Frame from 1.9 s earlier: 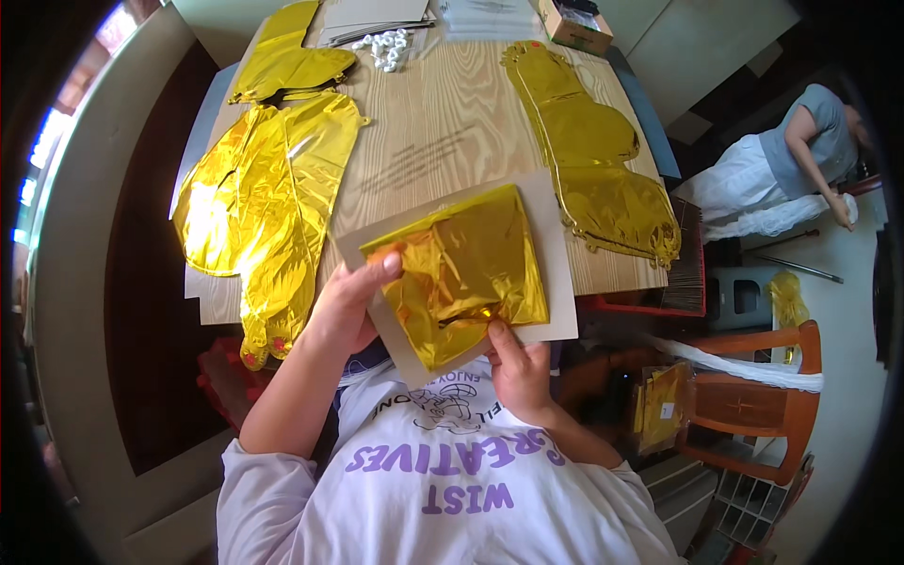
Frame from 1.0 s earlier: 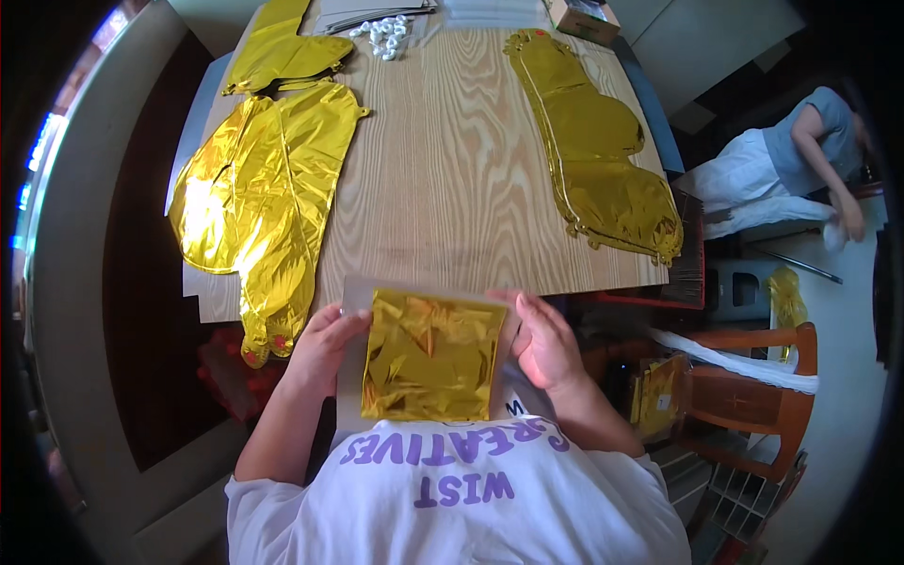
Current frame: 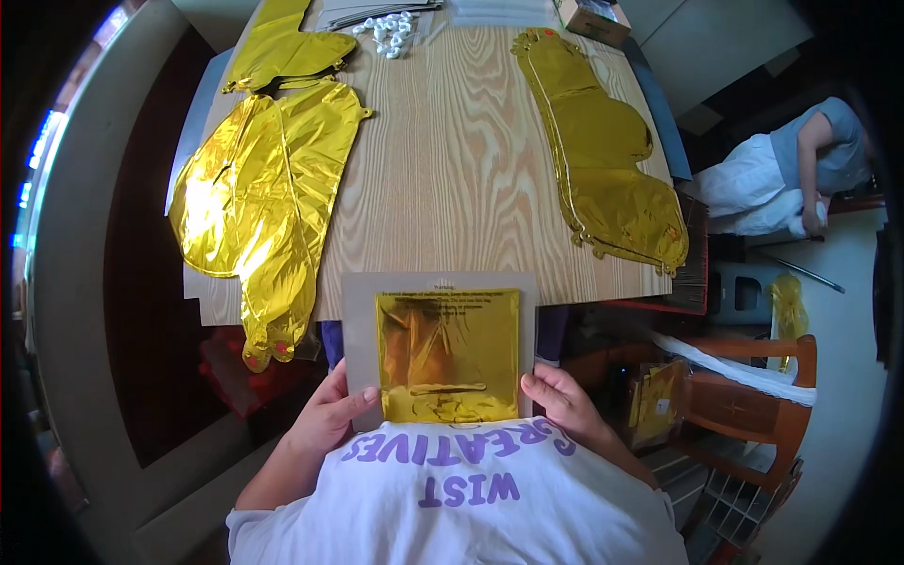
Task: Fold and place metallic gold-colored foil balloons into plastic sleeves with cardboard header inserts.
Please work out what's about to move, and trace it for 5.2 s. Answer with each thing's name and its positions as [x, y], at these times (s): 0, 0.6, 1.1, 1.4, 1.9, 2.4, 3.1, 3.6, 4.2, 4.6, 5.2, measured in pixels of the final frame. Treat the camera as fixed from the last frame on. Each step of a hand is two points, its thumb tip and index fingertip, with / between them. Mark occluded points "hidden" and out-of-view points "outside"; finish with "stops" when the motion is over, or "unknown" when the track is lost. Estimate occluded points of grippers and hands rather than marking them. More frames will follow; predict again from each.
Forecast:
folded gold balloons on cardboard insert: [446, 355] [455, 329] [450, 299] [464, 286] [466, 268] [467, 266] [464, 273] [464, 264] [461, 252] [454, 247] [449, 244]
clear plastic sleeve with warning text: [444, 346] [451, 320] [450, 292] [463, 282] [463, 266] [464, 266] [461, 273] [462, 262] [458, 250] [449, 245] [445, 242]
left hand: [377, 392]/[380, 349] [400, 407]/[341, 307] [388, 369]/[353, 281] [398, 358]/[359, 280] [417, 343]/[393, 277] [416, 338]/[392, 275] [414, 346]/[388, 279] [418, 335]/[378, 268] [444, 323]/[466, 275] [471, 328]/[496, 273] [466, 319]/[478, 288]
right hand: [522, 378]/[498, 370] [501, 386]/[515, 310] [489, 376]/[512, 286] [503, 345]/[523, 288] [520, 328]/[545, 278] [525, 327]/[547, 275] [519, 334]/[541, 281] [518, 320]/[539, 279] [517, 315]/[536, 274] [524, 309]/[530, 278] [523, 207]/[513, 189]

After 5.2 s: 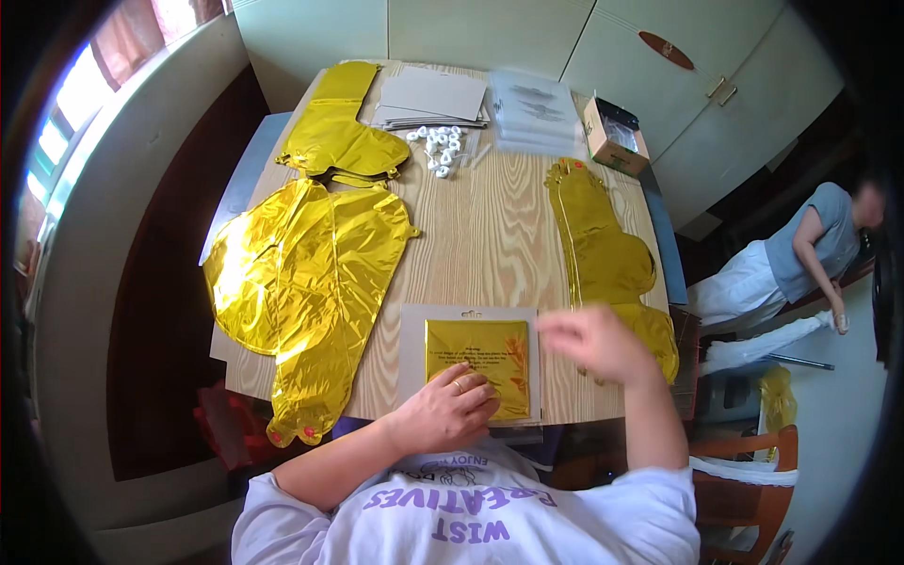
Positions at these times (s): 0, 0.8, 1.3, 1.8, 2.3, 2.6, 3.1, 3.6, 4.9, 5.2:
thin clear straw: hidden [513, 217] [514, 429] [502, 433] [509, 417] hidden hidden hidden hidden hidden
left hand: [482, 429]/[497, 406] [471, 426]/[481, 411] [471, 416]/[479, 408] [474, 412]/[480, 408] [472, 416]/[479, 409] [471, 418]/[479, 411] [470, 416]/[477, 409] [486, 419]/[502, 404] [499, 415]/[521, 402] [499, 437]/[515, 408]
right hand: [546, 343]/[538, 325] [512, 222]/[514, 221] [531, 442]/[535, 436] [520, 445]/[526, 444] [521, 425]/[539, 405] [533, 430]/[536, 403] [533, 415]/[534, 398] [545, 426]/[547, 411] [522, 459]/[531, 456] [535, 428]/[546, 425]

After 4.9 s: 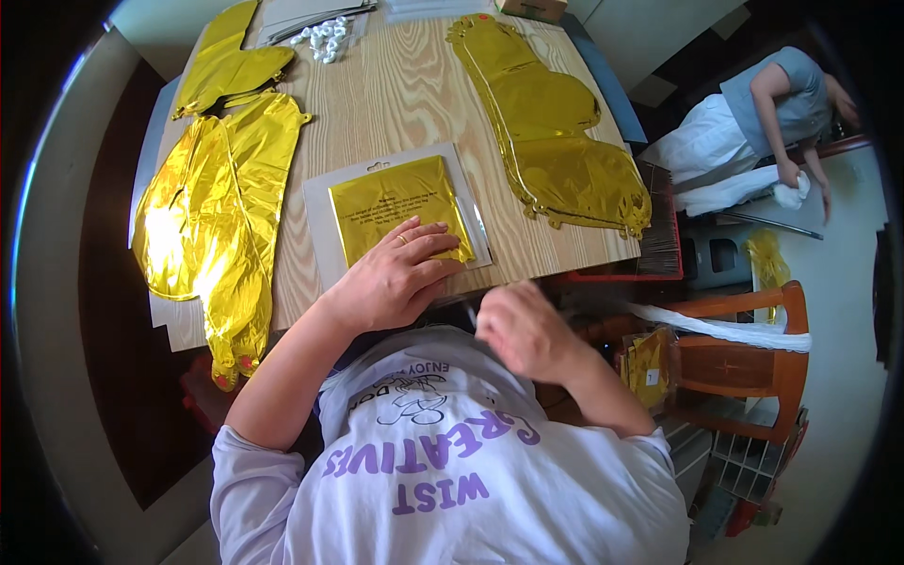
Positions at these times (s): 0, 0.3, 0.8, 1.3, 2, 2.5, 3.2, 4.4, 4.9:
folded gold balloons on cardboard insert: [398, 215] [397, 216] [396, 226] [386, 226] [402, 218] [394, 229] [386, 228] [394, 228] [396, 242]
clear plastic sleeve with warning text: [395, 213] [394, 215] [393, 227] [384, 227] [398, 220] [390, 230] [384, 226] [391, 225] [393, 240]
left hand: [440, 285]/[461, 264] [445, 311]/[454, 272] [435, 317]/[434, 301] [431, 315]/[429, 307] [280, 353]/[280, 344] [296, 360]/[301, 353] [331, 285]/[322, 260] [342, 377]/[314, 334] [365, 331]/[366, 311]
right hand: [483, 333]/[491, 326] [484, 290]/[496, 283] [474, 287]/[483, 277] [470, 288]/[477, 279] [478, 288]/[487, 284] [468, 299]/[476, 288] [432, 293]/[446, 290] [454, 292]/[445, 271] [478, 299]/[468, 278]

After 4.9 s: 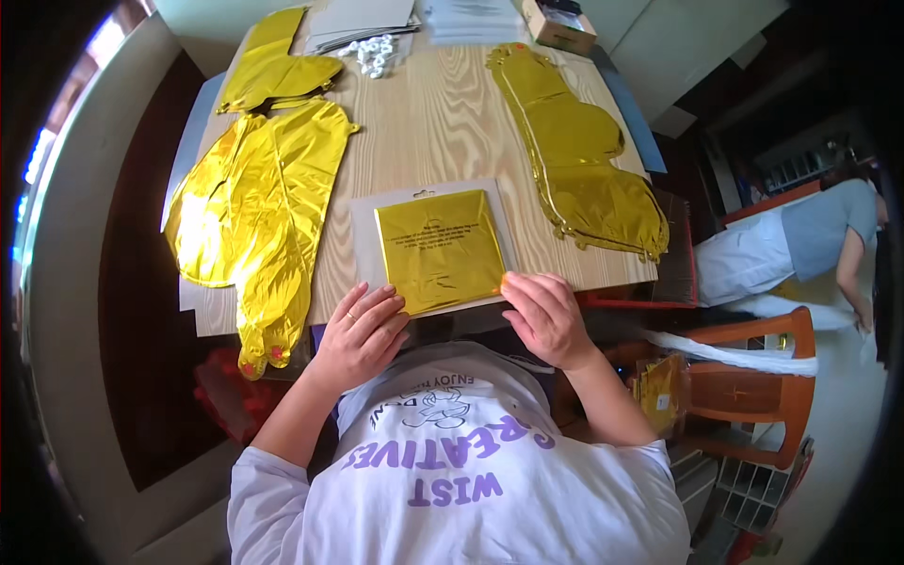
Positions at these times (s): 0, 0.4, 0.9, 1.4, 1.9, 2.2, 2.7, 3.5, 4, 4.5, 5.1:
folded gold balloons on cardboard insert: [439, 251] [447, 256] [440, 249] [439, 247] [497, 313] [503, 261] [605, 365] hidden hidden hidden hidden
clear plastic sleeve with warning text: [436, 250] [444, 255] [437, 248] [436, 246] [494, 310] [503, 261] [605, 365] hidden hidden hidden hidden
left hand: [402, 334]/[406, 314] [390, 327]/[389, 319] [372, 311]/[374, 267] [430, 321]/[457, 278] [458, 373]/[490, 360] [448, 317]/[391, 245] [538, 381]/[573, 338] [413, 350]/[412, 325] [376, 368]/[373, 336] [283, 293]/[272, 285] [307, 264]/[306, 255]
right hand: [511, 310]/[504, 289] [512, 307]/[515, 297] [507, 288]/[509, 254] [506, 296]/[525, 260] [578, 257]/[564, 254] [604, 279]/[592, 253] [671, 358]/[656, 348] [619, 263]/[620, 255] [620, 297]/[618, 282] [331, 216]/[333, 212] [330, 243]/[339, 250]

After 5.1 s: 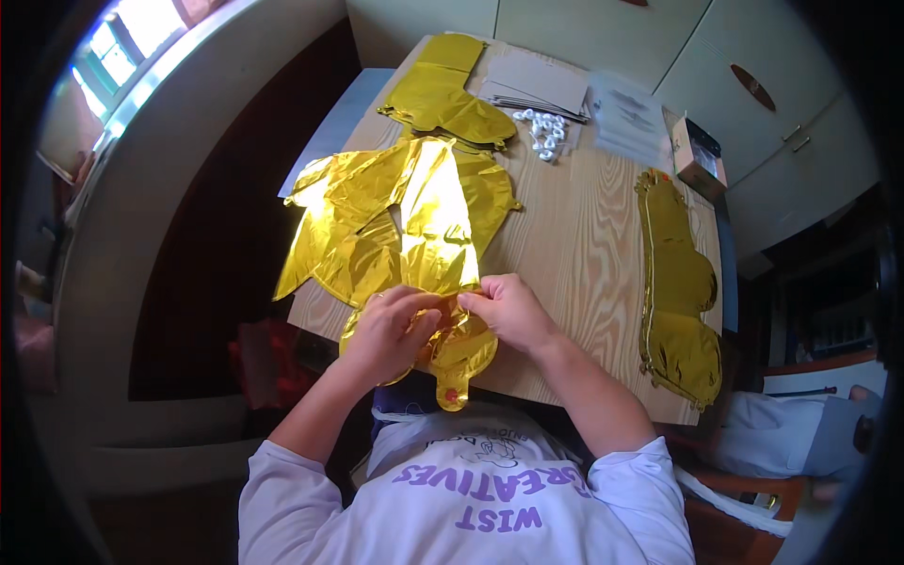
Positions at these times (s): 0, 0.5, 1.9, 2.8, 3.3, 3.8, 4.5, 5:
gold letter A foil balloon: [403, 243] [484, 287] [530, 311] stops
gold letter L foil balloon: [441, 93] [441, 93] [441, 93] [436, 89] [439, 94] [450, 97] [440, 67] outside
left hand: [436, 313]/[435, 302] [422, 281]/[418, 246] [516, 230]/[521, 202] [479, 128]/[474, 127] [477, 135]/[482, 128] [467, 110]/[455, 71] [417, 53]/[417, 50] outside
right hand: [456, 298]/[458, 306] [572, 321]/[582, 331] [644, 242]/[652, 230] [500, 147]/[503, 137] [497, 143]/[502, 140] [496, 147]/[500, 150] [448, 121]/[457, 106] [450, 110]/[463, 91]

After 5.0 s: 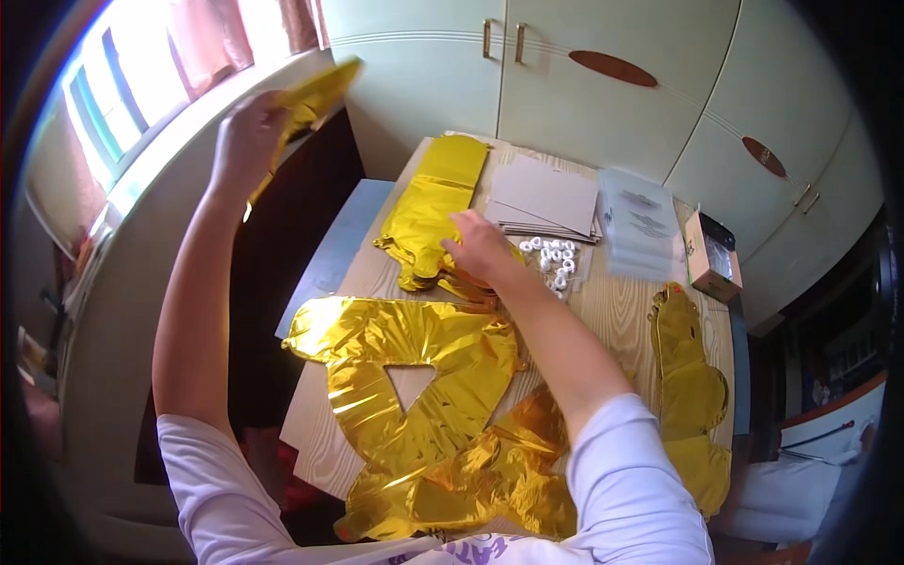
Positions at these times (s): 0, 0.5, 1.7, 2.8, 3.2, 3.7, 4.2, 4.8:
gold letter L foil balloon: [304, 113] [617, 404] [578, 440] [574, 455] stops
gold scalloped letter foil balloon: [692, 395] [692, 395] [692, 395] [692, 395] [692, 395] [680, 398] [684, 403] [762, 393]
left hand: [280, 112]/[282, 101] outside/[715, 200] [528, 421]/[557, 407] [484, 329]/[490, 314] [544, 426]/[555, 411] [542, 469]/[559, 443] [608, 435]/[614, 418] [658, 377]/[665, 328]
right hand: [442, 246]/[456, 220] [678, 371]/[691, 323] [611, 522]/[608, 518] [619, 473]/[623, 464] [704, 366]/[703, 370] [676, 381]/[688, 378] [681, 383]/[684, 385] [790, 402]/[785, 382]

